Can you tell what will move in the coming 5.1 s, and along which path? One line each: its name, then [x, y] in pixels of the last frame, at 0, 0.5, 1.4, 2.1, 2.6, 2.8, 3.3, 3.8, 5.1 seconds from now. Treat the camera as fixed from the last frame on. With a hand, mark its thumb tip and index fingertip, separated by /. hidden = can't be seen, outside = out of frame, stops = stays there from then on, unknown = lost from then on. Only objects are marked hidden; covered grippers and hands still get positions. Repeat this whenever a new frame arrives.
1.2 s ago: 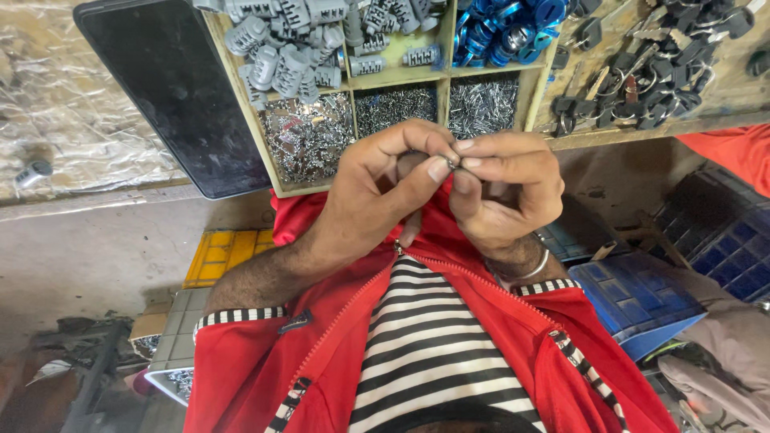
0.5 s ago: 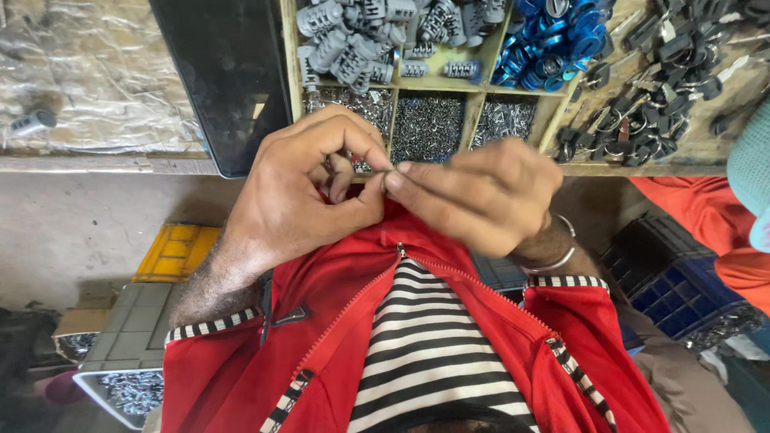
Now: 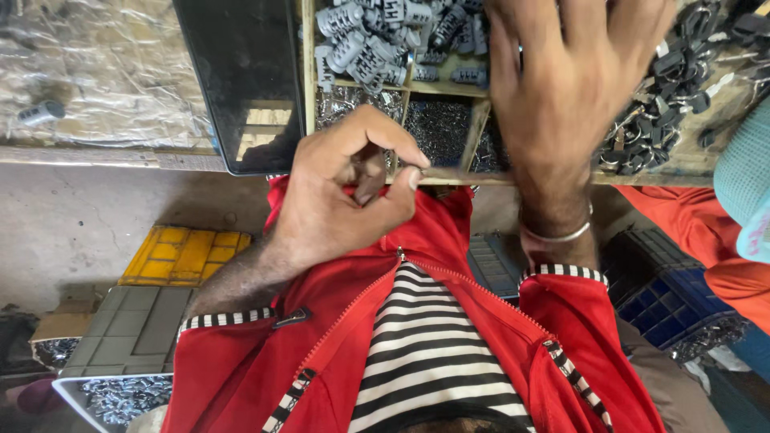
small metal lock part: [421, 172] [443, 191] [433, 187] hidden hidden hidden hidden hidden hidden
grey lock cylinder: hidden hidden [448, 178] [431, 194] [428, 192] [429, 192] [433, 183] [437, 174] hidden
left hand: [411, 177]/[407, 159] [429, 195]/[428, 182] [422, 190]/[421, 179] [413, 202]/[406, 187] [411, 203]/[402, 187] [415, 199]/[404, 183] [449, 206]/[462, 179] [441, 215]/[454, 193] [418, 291]/[437, 261]
right hand: [504, 47]/[510, 15] [465, 159]/[478, 147] [449, 171]/[461, 148] [423, 183]/[448, 180] [422, 183]/[446, 188] [421, 179]/[446, 182] [442, 183]/[479, 174] [519, 121]/[551, 121] [449, 292]/[429, 238]

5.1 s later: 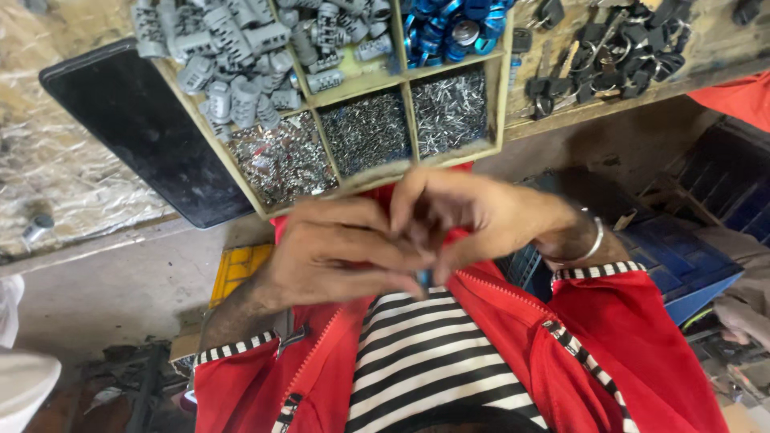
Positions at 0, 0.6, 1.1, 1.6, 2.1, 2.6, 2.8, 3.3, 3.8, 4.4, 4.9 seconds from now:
grey lock cylinder: hidden [406, 197] [395, 188] [370, 241] hidden hidden hidden hidden hidden hidden hidden
blue lock cap: [423, 278] [428, 205] [412, 187] hidden hidden hidden hidden hidden hidden hidden hidden
black keys on a ring with a lock cylinder: hidden [573, 52] [442, 144] [373, 213] hidden hidden hidden hidden hidden hidden hidden
left hand: [404, 286]/[413, 253] [415, 216]/[421, 187] [398, 205]/[403, 181] [356, 266]/[354, 232] [314, 158]/[301, 150] [312, 169]/[298, 143] [314, 178]/[314, 160] [335, 182]/[323, 171] [381, 185]/[378, 172] [389, 184]/[391, 166] [383, 190]/[385, 175]
right hand: [436, 281]/[401, 231] [564, 69]/[607, 40] [432, 192]/[463, 162] [419, 255]/[412, 230] [384, 142]/[381, 124] [381, 160]/[372, 141] [379, 160]/[371, 141] [383, 154]/[384, 140] [418, 172]/[420, 157] [417, 170]/[422, 160] [430, 127]/[438, 112]

